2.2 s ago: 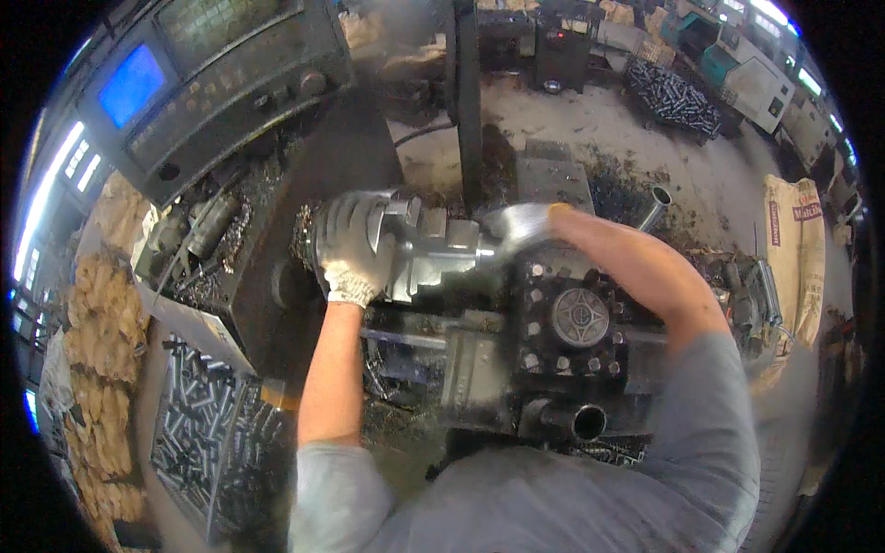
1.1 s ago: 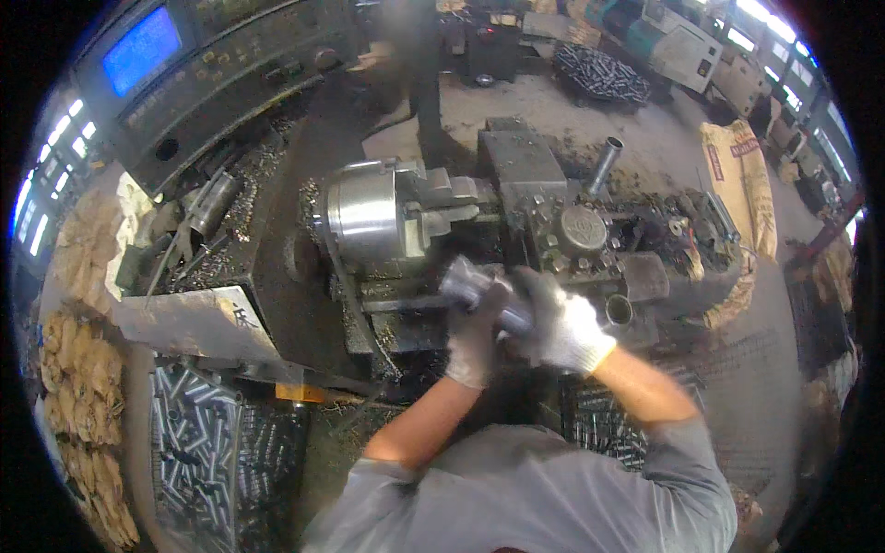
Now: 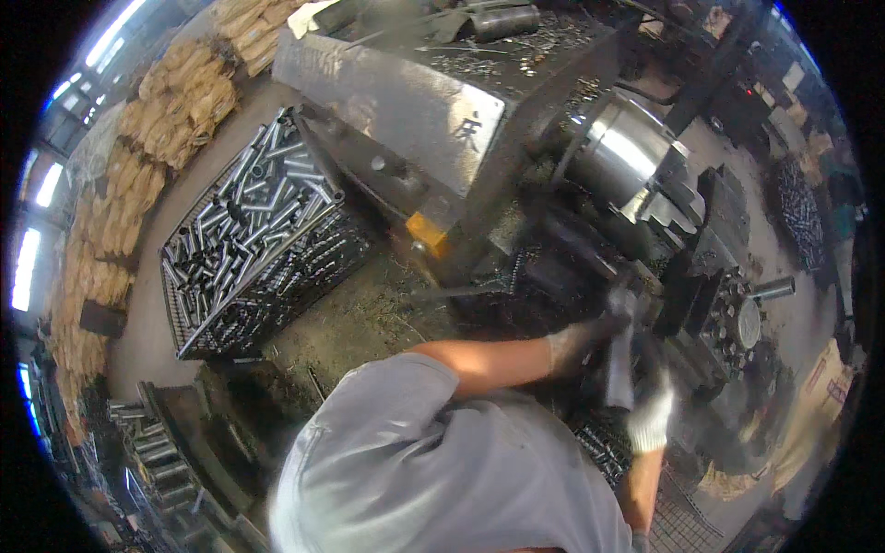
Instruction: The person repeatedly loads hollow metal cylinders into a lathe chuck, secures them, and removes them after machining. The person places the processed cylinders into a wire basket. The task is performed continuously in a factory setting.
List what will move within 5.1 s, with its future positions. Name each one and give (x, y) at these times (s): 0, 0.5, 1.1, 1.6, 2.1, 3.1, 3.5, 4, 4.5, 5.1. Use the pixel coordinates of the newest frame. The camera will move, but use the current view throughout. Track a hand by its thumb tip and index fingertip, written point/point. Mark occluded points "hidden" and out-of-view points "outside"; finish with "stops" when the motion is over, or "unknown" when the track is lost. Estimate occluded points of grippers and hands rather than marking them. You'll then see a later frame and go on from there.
hollow steel cylinder: (621, 362) (623, 300) (712, 233) (690, 223) (674, 216) (732, 234) hidden hidden hidden hidden
split steel sleeve half: (617, 315) (613, 261) hidden hidden hidden hidden hidden hidden hidden hidden
left hand: (624, 319)/(633, 336) (606, 247)/(635, 259) (578, 288)/(580, 279) (392, 257)/(400, 257) (395, 250)/(404, 259) (631, 15)/outside (503, 322)/(499, 312) outside outside (292, 403)/(299, 408)
right hand: (633, 376)/(647, 339) (618, 311)/(628, 295) (725, 253)/(729, 231) (692, 261)/(691, 236) (687, 240)/(691, 228) (670, 388)/(675, 362) (553, 392)/(548, 374) (358, 434)/(354, 420) (330, 441)/(334, 431) (260, 297)/(259, 290)

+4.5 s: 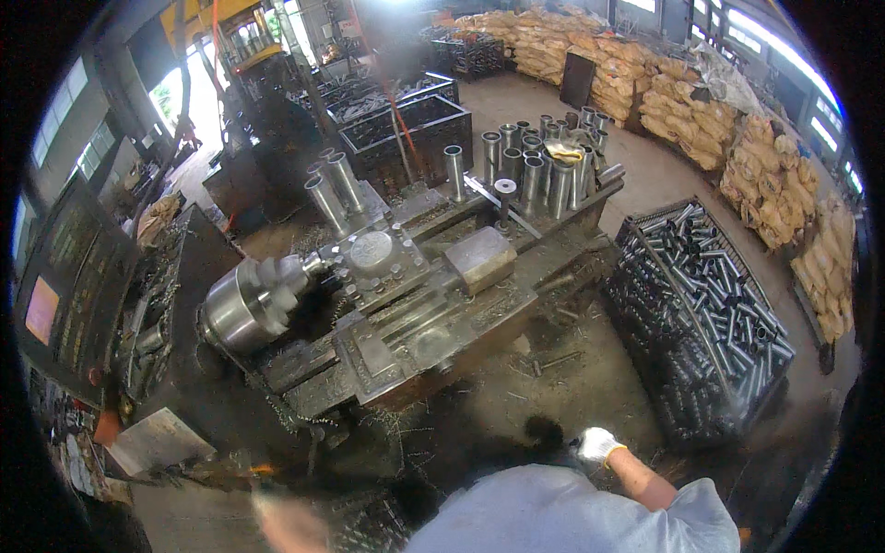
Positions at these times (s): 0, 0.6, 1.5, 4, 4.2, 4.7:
left hand: (251, 478)/(249, 479) (566, 371)/(553, 373) (678, 292)/(674, 286) (306, 316)/(274, 288) (264, 294)/(236, 271) (256, 294)/(233, 261)
right hand: (567, 448)/(569, 445) (682, 352)/(680, 344) (702, 305)/(697, 317) (335, 254)/(339, 239) (352, 269)/(349, 265) (268, 211)/(278, 210)

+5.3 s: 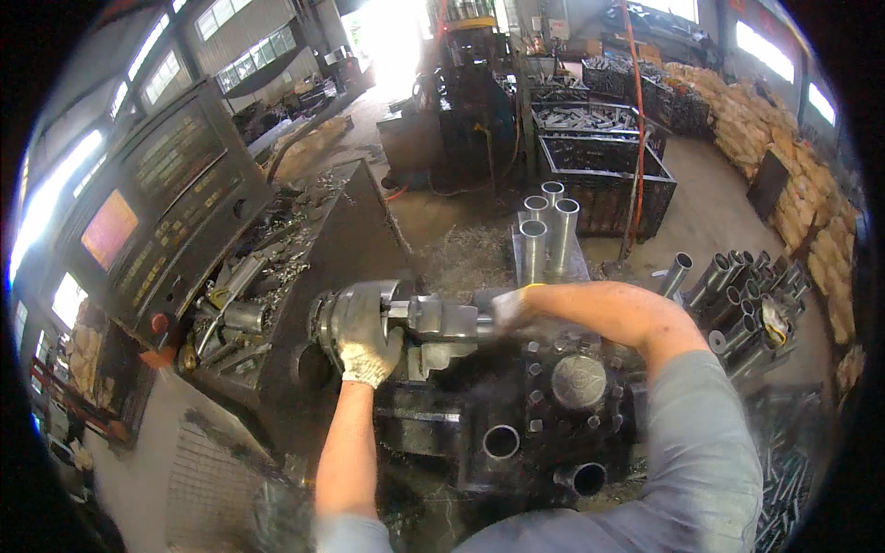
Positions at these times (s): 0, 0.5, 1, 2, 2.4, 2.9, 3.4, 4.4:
hollow steel cylinder: (481, 322) (470, 407) (491, 472) (583, 473) stops
hollow steel cylinder: (579, 478) (579, 478) (579, 478) (489, 508) (434, 489) (459, 470) (512, 314) (490, 328)
split steel sleeve: hidden (459, 369) (479, 451) (486, 465) (489, 471) (469, 478) hidden hidden
left hand: (393, 331)/(377, 291) (446, 406)/(408, 349) (469, 457)/(481, 449) (474, 490)/(470, 470) (390, 455)/(432, 450) (411, 450)/(447, 433) (416, 455)/(412, 443) (305, 480)/(312, 480)
right hand: (504, 344)/(511, 332) (525, 414)/(532, 365) (497, 498)/(504, 491) (568, 475)/(578, 450) (505, 488)/(506, 473) (449, 499)/(471, 466) (545, 309)/(533, 291) (514, 323)/(512, 287)

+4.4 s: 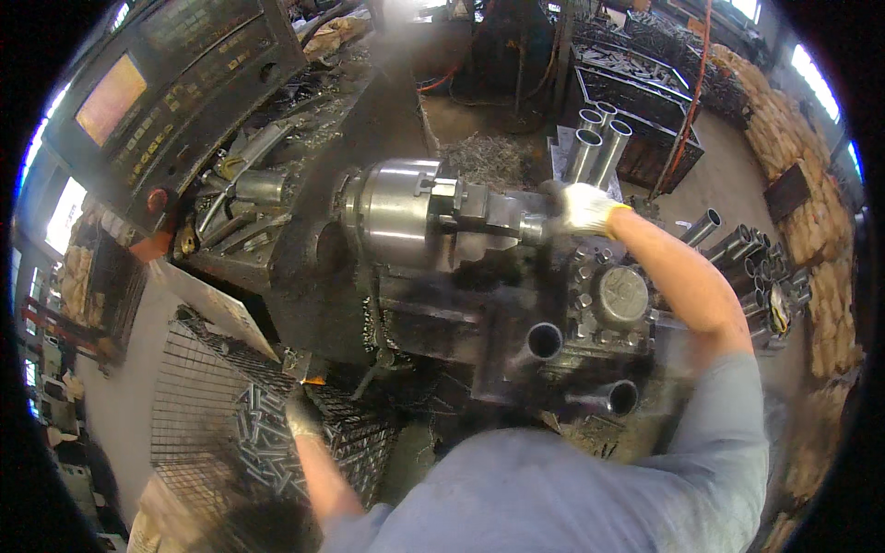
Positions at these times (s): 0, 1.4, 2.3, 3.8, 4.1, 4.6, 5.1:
hollow steel cylinder: (603, 400) (583, 405) outside stops
hollow steel cylinder: (528, 225) (528, 249) hidden hidden hidden hidden hidden
left hand: (297, 382)/(305, 382) (440, 507)/(429, 499) outside unknown
right hand: (550, 227)/(549, 192) (568, 396)/(580, 384) outside outside outside outside outside

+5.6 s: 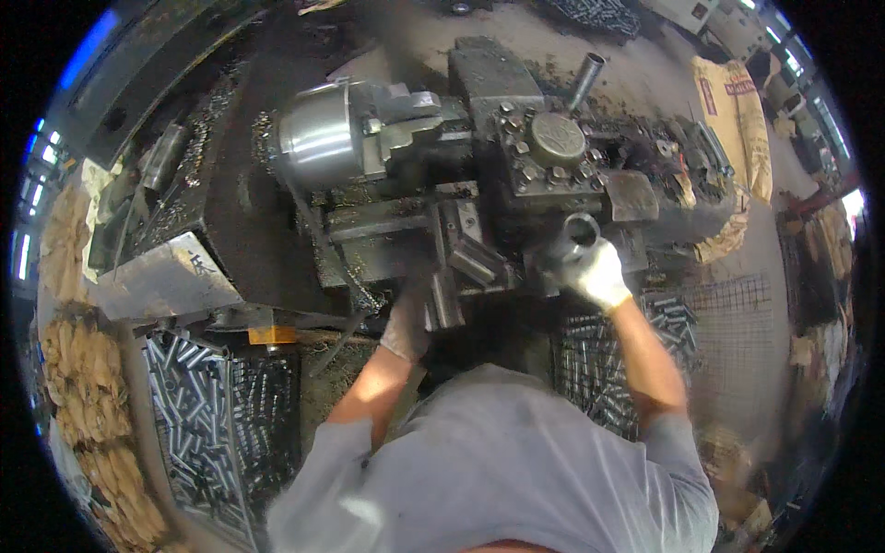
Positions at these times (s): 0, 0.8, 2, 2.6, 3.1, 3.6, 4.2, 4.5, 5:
hollow steel cylinder: (570, 245) (440, 211) (439, 118) (440, 115) hidden hidden hidden hidden hidden
split steel sleeve half: (442, 300) (437, 220) hidden hidden hidden hidden hidden hidden hidden
split steel sleeve half: (477, 260) (456, 210) hidden hidden hidden hidden hidden hidden hidden
left hand: (415, 266)/(451, 271) (412, 208)/(432, 208) (271, 356)/(281, 350) (248, 56)/(209, 32) (415, 324)/(402, 311) outside (648, 543)/(656, 532) (651, 536)/(661, 526) outside
right hand: (555, 268)/(564, 250) (437, 263)/(446, 208) (456, 118)/(439, 89) (500, 296)/(487, 275) (473, 337)/(459, 327) (393, 498)/(386, 493) (394, 534)/(387, 530) (385, 550)/(381, 546) outside

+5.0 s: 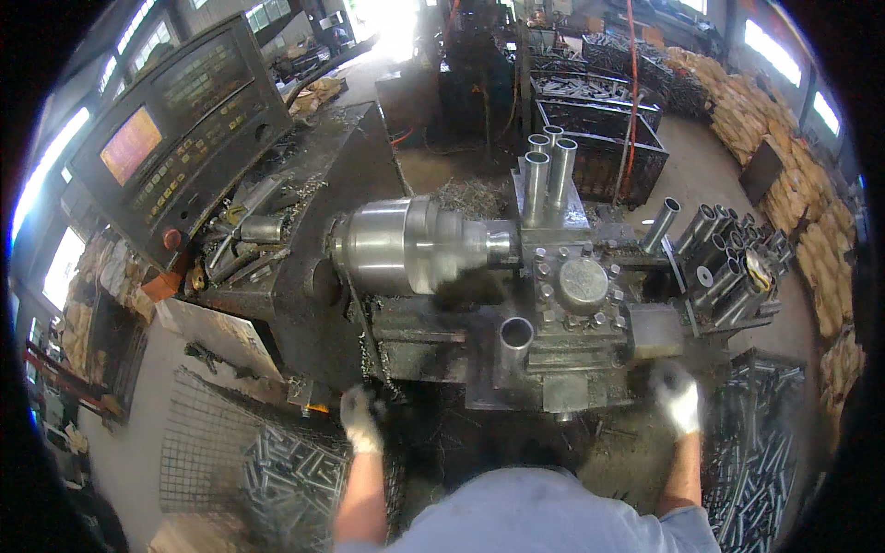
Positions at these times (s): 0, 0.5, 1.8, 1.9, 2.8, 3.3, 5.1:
hollow steel cylinder: (498, 245) (498, 245) (498, 245) (493, 243) (482, 399) (568, 397) (591, 392)
hollow steel cylinder: (514, 350) (514, 350) (514, 350) (514, 350) (514, 350) (514, 350) (502, 253)
left hand: (352, 389)/(356, 384) (377, 324)/(358, 297) (391, 212)/(379, 199) (397, 204)/(388, 190) (481, 381)/(483, 377) (489, 389)/(468, 358) (361, 430)/(368, 431)
right hand: (657, 379)/(658, 370) (632, 240)/(629, 229) (508, 270)/(485, 252) (509, 267)/(494, 253) (490, 444)/(499, 435) (551, 415)/(555, 384) (521, 273)/(523, 258)

